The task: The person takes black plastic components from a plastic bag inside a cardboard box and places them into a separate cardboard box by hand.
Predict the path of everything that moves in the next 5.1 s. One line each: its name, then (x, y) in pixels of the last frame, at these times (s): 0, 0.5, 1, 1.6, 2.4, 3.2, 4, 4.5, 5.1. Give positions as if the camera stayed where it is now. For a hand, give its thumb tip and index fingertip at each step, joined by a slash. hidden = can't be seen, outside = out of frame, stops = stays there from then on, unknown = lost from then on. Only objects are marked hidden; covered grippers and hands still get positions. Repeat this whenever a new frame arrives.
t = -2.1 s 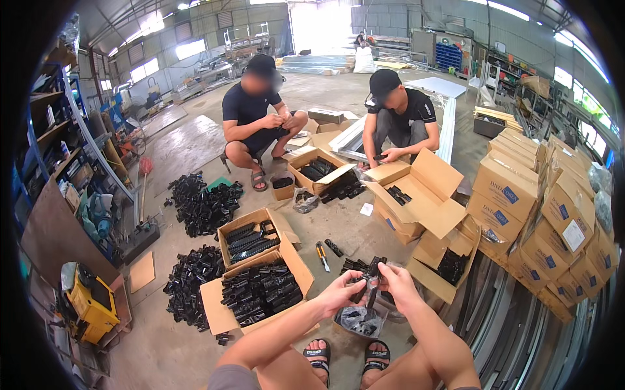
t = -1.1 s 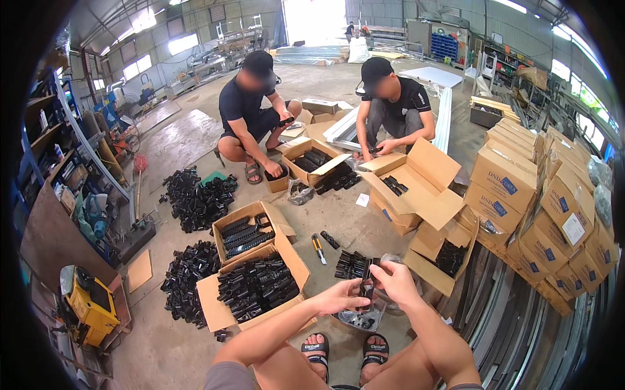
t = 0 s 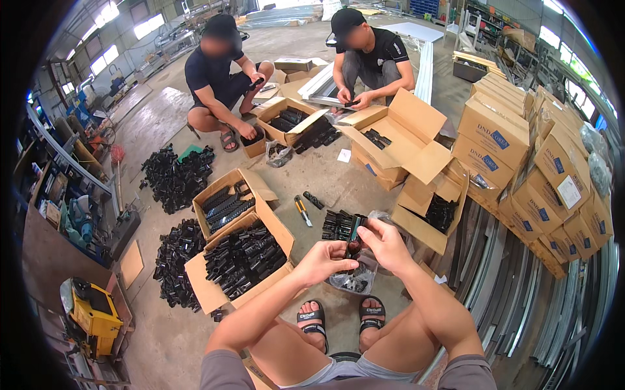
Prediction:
black plastic hinge assembly: (354, 241) (357, 240) (339, 244) (332, 244) (350, 246) (347, 239) (329, 226) (333, 224) (328, 218)
left hand: (356, 263)/(359, 249) (357, 265)/(354, 230) (327, 261)/(332, 227) (321, 260)/(326, 232) (337, 258)/(347, 229) (337, 260)/(341, 233) (331, 244)/(328, 218) (333, 243)/(330, 215) (331, 235)/(326, 208)
right hand: (360, 229)/(355, 228) (361, 229)/(358, 232) (389, 237)/(391, 240) (383, 243)/(386, 238) (359, 243)/(360, 239) (369, 221)/(369, 212) (357, 285)/(358, 283) (359, 288)/(360, 283) (378, 251)/(373, 254)

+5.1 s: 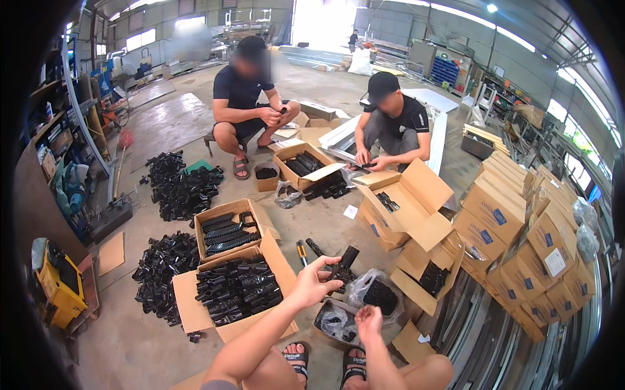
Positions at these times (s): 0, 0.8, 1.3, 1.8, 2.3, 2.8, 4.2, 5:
black plastic hinge assembly: (342, 269) (365, 276) (368, 277) (369, 279) (369, 281) (370, 283) (375, 289) (353, 294)
left hand: (341, 285)/(340, 260) (363, 294)/(360, 266) (365, 295)/(363, 269) (365, 296)/(363, 268) (368, 297)/(364, 270) (367, 300)/(365, 272) (361, 296)/(358, 273) (360, 298)/(360, 288)
right hand: (372, 306)/(367, 309) (376, 278)/(377, 274) (381, 281)/(385, 276) (382, 278)/(384, 275) (384, 280)/(386, 275) (387, 281)/(389, 282) (375, 291)/(386, 283) (365, 294)/(374, 279)

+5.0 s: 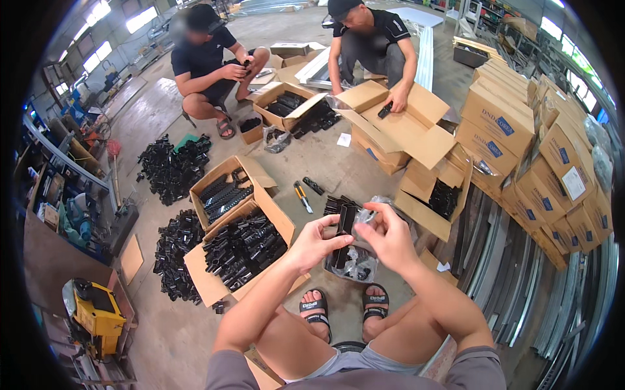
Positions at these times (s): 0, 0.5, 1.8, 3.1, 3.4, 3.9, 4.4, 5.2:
black plastic hinge assembly: (344, 232) (353, 238) (334, 229) (347, 244) (344, 246) (343, 251) (346, 224) (344, 211)
left hand: (352, 237)/(353, 223) (360, 253)/(356, 237) (328, 246)/(326, 231) (329, 255)/(330, 246) (330, 256)/(332, 248) (330, 259)/(329, 251) (342, 245)/(344, 214) (344, 229)/(335, 197)
right hand: (356, 231)/(366, 211) (359, 231)/(359, 221) (396, 216)/(399, 222) (379, 228)/(379, 222) (354, 246)/(355, 239) (353, 251)/(353, 241) (398, 215)/(395, 209) (370, 204)/(369, 200)

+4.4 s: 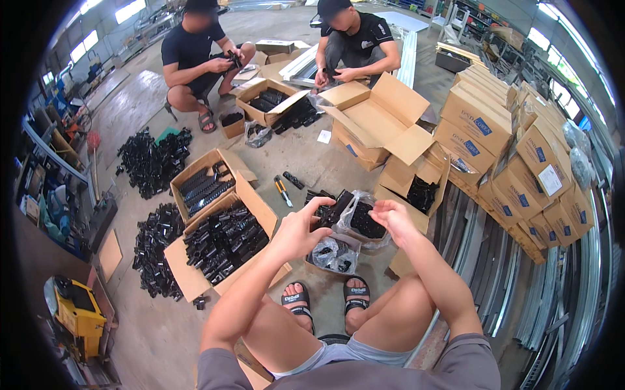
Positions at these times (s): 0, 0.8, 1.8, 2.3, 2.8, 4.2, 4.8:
black plastic hinge assembly: (331, 213) (330, 200) stops
left hand: (328, 233)/(330, 203) (330, 216)/(320, 186) stops
right hand: (380, 207)/(376, 201) (355, 193)/(354, 189) (348, 193)/(348, 186) stops

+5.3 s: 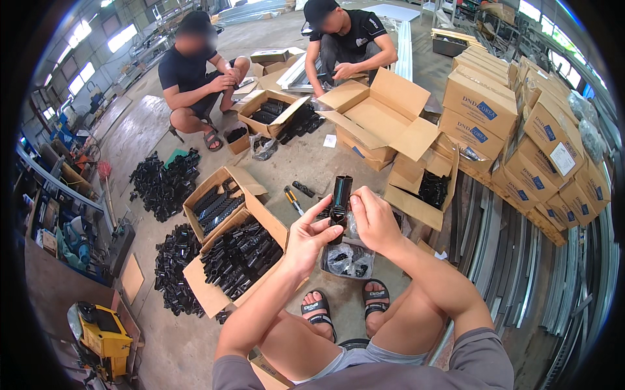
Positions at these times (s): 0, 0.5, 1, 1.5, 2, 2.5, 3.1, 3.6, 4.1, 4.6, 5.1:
black plastic hinge assembly: (339, 209) (339, 209) (340, 210) (338, 209) (333, 210) (249, 235) hidden hidden hidden hidden hidden
black plastic hinge assembly: hidden hidden hidden hidden hidden hidden hidden hidden (329, 226) (332, 209) (342, 222)
left hand: (341, 230)/(330, 196) (340, 230)/(329, 196) (341, 231)/(331, 197) (339, 231)/(329, 197) (335, 232)/(326, 198) (253, 249)/(248, 223) (260, 225)/(254, 214) (329, 225)/(329, 222) (328, 232)/(328, 226) (334, 215)/(328, 210) (341, 231)/(338, 222)
right hand: (354, 199)/(356, 201) (355, 198)/(357, 204) (355, 201)/(358, 213) (353, 205)/(356, 200) (348, 201)/(351, 204) (376, 191)/(375, 214) (363, 205)/(367, 221) (362, 219)/(365, 225) (361, 222)/(363, 228) (362, 216)/(364, 218) (349, 206)/(347, 215)

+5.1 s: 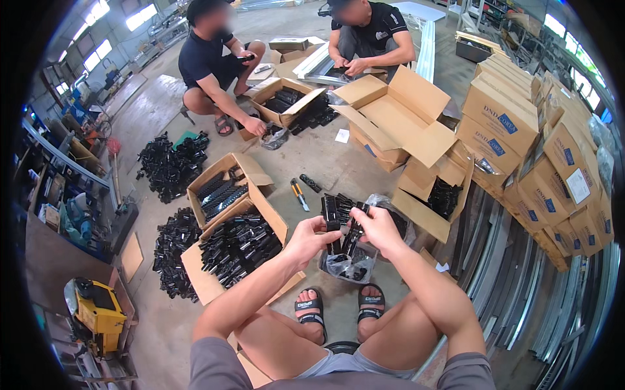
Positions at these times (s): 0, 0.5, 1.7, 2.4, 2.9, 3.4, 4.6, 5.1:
black plastic hinge assembly: (345, 225) (333, 245) (340, 242) (344, 245) (341, 243) (322, 237) (336, 248) (347, 246)
left hand: (343, 235)/(341, 225) (322, 233)/(322, 223) (346, 257)/(345, 229) (347, 267)/(347, 251) (340, 269)/(340, 254) (315, 258)/(314, 234) (320, 257)/(326, 236) (325, 259)/(331, 235)
right hand: (353, 210)/(350, 218) (352, 221)/(341, 221) (340, 229)/(346, 230) (342, 230)/(345, 233) (339, 234)/(341, 232) (391, 229)/(392, 227) (380, 222)/(383, 221) (350, 241)/(349, 234)

